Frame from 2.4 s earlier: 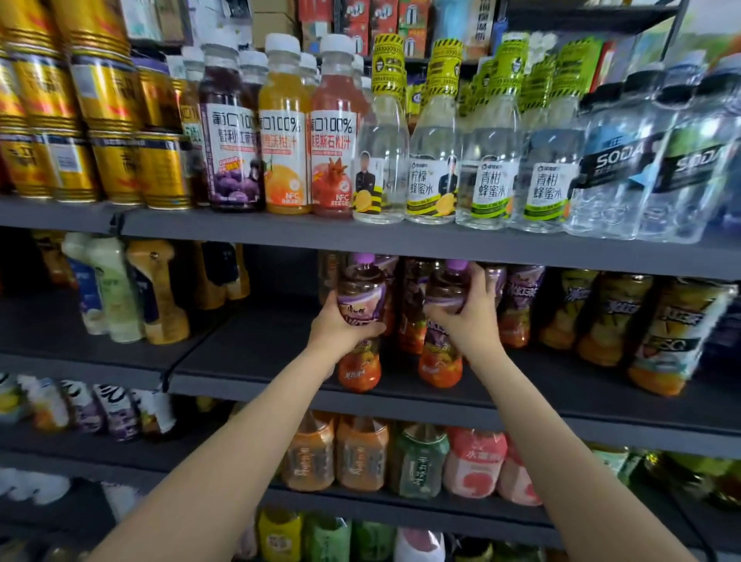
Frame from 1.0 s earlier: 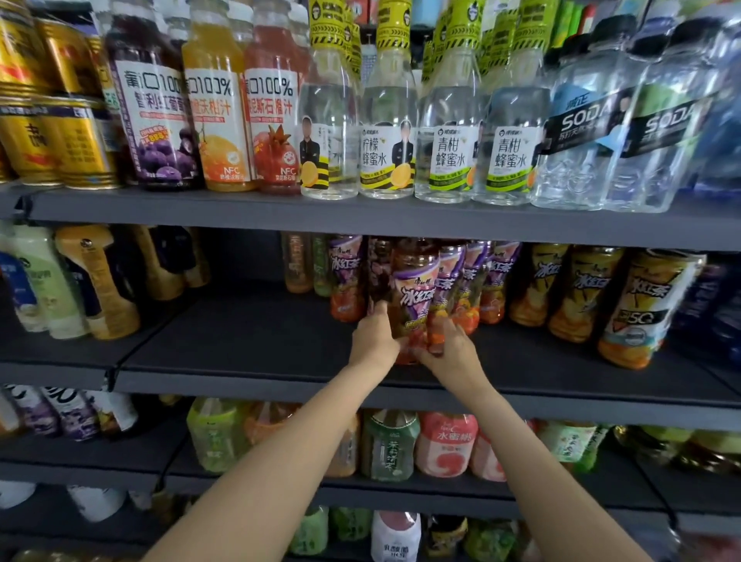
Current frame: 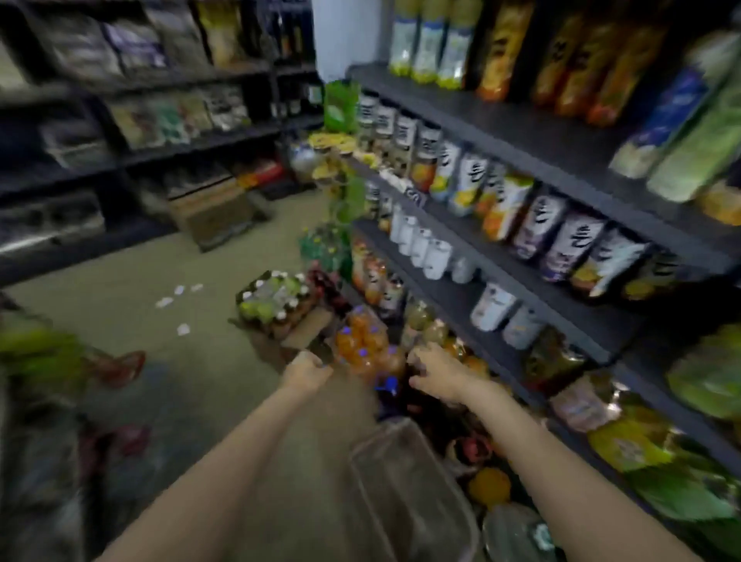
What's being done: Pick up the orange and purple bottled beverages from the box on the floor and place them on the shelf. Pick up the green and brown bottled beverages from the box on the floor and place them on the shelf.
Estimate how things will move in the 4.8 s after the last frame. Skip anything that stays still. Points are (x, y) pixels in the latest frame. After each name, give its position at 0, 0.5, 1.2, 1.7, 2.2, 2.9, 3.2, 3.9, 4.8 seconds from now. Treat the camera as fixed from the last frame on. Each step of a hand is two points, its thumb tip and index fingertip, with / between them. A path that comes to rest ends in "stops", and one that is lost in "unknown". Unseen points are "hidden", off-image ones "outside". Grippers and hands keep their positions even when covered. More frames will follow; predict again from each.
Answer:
green tea bottle: (278, 300) (278, 300) (281, 299) (244, 282) (205, 302) (224, 259) (273, 228) (620, 216) outside
green tea bottle: (259, 298) (259, 298) (259, 298) (259, 298) (265, 294) (252, 239) (306, 206) outside outside
left hand: (328, 369)/(326, 368) (214, 315)/(209, 311) (233, 292)/(232, 291) (243, 262)/(252, 272) (209, 288)/(211, 291) (231, 244)/(236, 254) (280, 221)/(281, 222) (630, 240)/(646, 172) outside
right hand: (409, 378)/(413, 362) (308, 305)/(311, 303) (262, 296)/(270, 307) (236, 279)/(238, 282) (245, 290)/(266, 299) (243, 231)/(250, 245) (295, 194)/(297, 209) (728, 275)/outside outside

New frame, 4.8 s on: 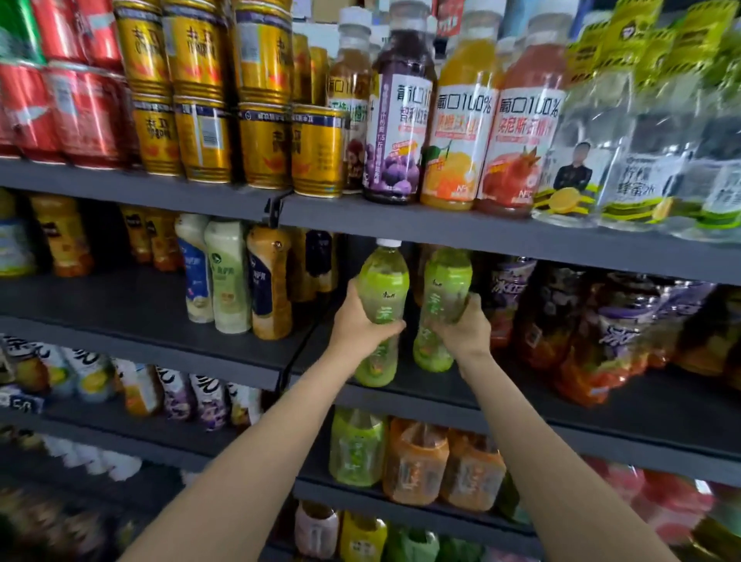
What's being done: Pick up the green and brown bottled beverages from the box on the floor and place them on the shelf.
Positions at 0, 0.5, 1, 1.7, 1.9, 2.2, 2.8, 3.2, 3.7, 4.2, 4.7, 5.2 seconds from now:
green tea bottle: (380, 315) (391, 313) (467, 308) (461, 305) stops
green tea bottle: (442, 307) (464, 294) hidden hidden hidden hidden hidden hidden hidden hidden hidden hidden
left hand: (407, 319)/(372, 276) (404, 358)/(366, 322) (476, 348)/(441, 319) (310, 404)/(307, 377) outside/(100, 561) outside outside outside outside outside outside outside
right hand: (427, 316)/(455, 304) (460, 337)/(480, 331) (480, 364)/(484, 348) (378, 353)/(387, 332) (158, 484)/(182, 451) outside outside outside outside outside outside outside

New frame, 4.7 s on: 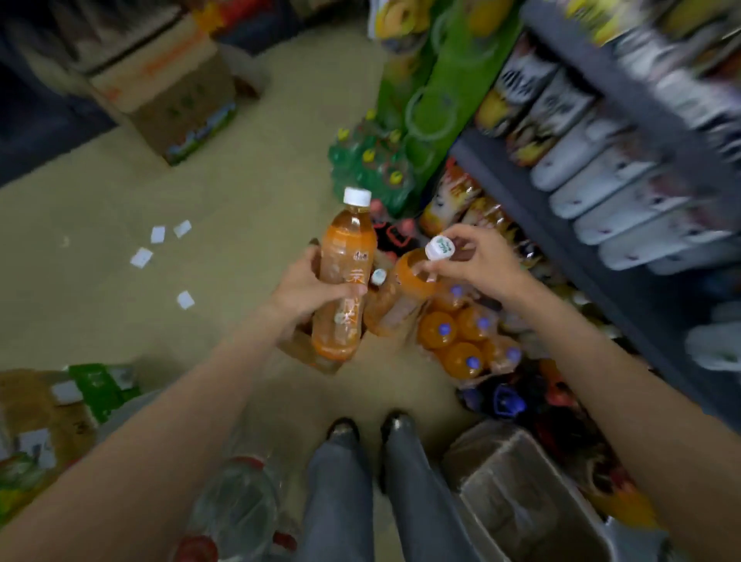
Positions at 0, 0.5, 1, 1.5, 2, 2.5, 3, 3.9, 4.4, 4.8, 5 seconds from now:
orange-brown tea bottle: (344, 278) outside hidden hidden hidden hidden hidden hidden hidden hidden hidden

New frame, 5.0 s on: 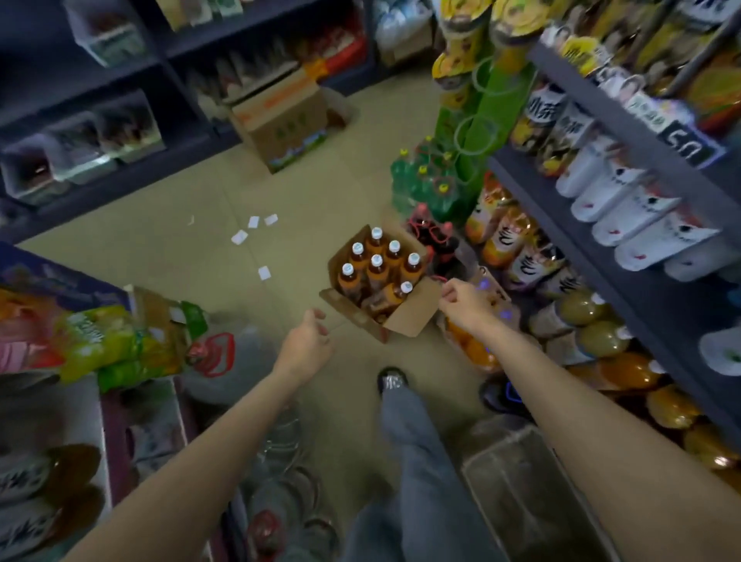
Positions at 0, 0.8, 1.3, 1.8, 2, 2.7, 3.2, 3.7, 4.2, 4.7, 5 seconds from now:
orange-brown tea bottle: (350, 283) (344, 277) (340, 259) (332, 285) (341, 250) outside hidden hidden hidden hidden hidden
orange-brown tea bottle: (387, 299) (387, 299) (387, 299) (375, 292) (396, 256) hidden hidden hidden hidden hidden hidden
left hand: (331, 337)/(323, 318) (310, 294)/(304, 286) (353, 271)/(339, 255) (348, 293)/(337, 282) (359, 260)/(352, 245) outside unknown
right hand: (441, 299)/(441, 296) (351, 275)/(343, 268) (353, 225)/(352, 222) (380, 288)/(390, 280) (404, 242)/(414, 235) unknown

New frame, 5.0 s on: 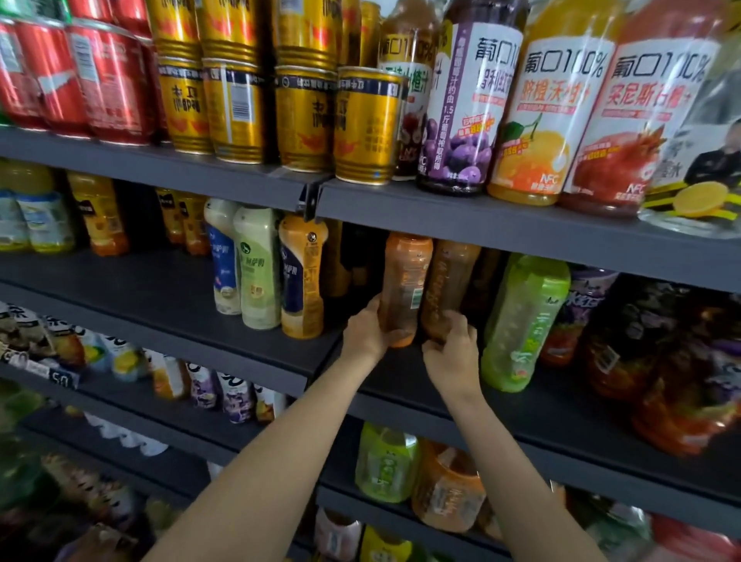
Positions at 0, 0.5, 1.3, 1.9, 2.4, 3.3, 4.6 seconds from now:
orange-brown tea bottle: (449, 290) (417, 295) hidden hidden hidden hidden hidden
orange-brown tea bottle: outside outside outside outside outside outside (143, 374)
orange-brown tea bottle: outside outside outside outside outside outside (198, 417)
left hand: (408, 327)/(385, 292) (212, 411)/(216, 379) outside outside outside outside (108, 414)/(153, 330)
right hand: (433, 341)/(446, 310) (277, 357)/(282, 326) outside outside outside outside (251, 294)/(286, 319)

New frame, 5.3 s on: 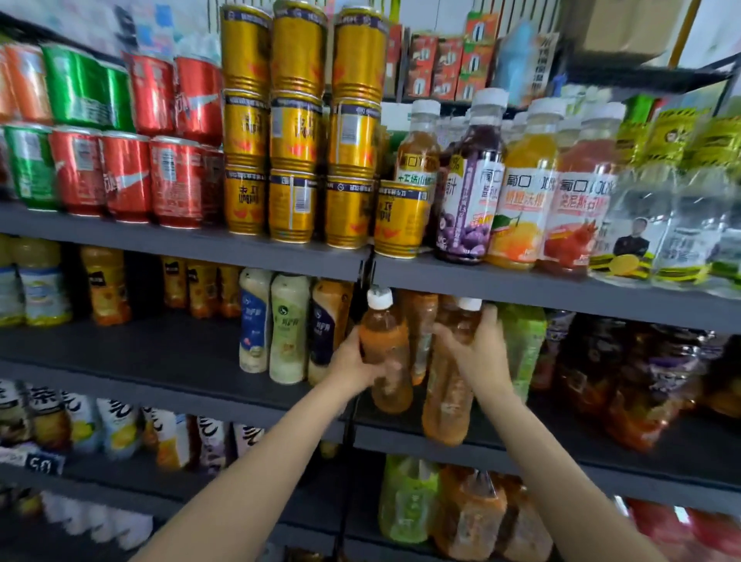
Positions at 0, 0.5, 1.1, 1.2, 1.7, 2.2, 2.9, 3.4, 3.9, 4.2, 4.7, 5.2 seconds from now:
orange-brown tea bottle: (387, 352) (414, 348) (417, 342) (417, 340) (410, 330) hidden hidden hidden hidden hidden hidden hidden
orange-brown tea bottle: (453, 373) (458, 353) (451, 335) (452, 335) (443, 334) hidden hidden hidden hidden hidden hidden hidden
left hand: (403, 363)/(379, 325) (418, 355)/(390, 323) (417, 350)/(388, 325) (418, 348)/(390, 325) (311, 411)/(311, 384) outside outside outside outside outside outside outside
right hand: (436, 322)/(478, 292) (436, 371)/(471, 358) (443, 372)/(462, 348) (447, 377)/(463, 349) (378, 383)/(381, 357) outside outside outside outside outside outside outside

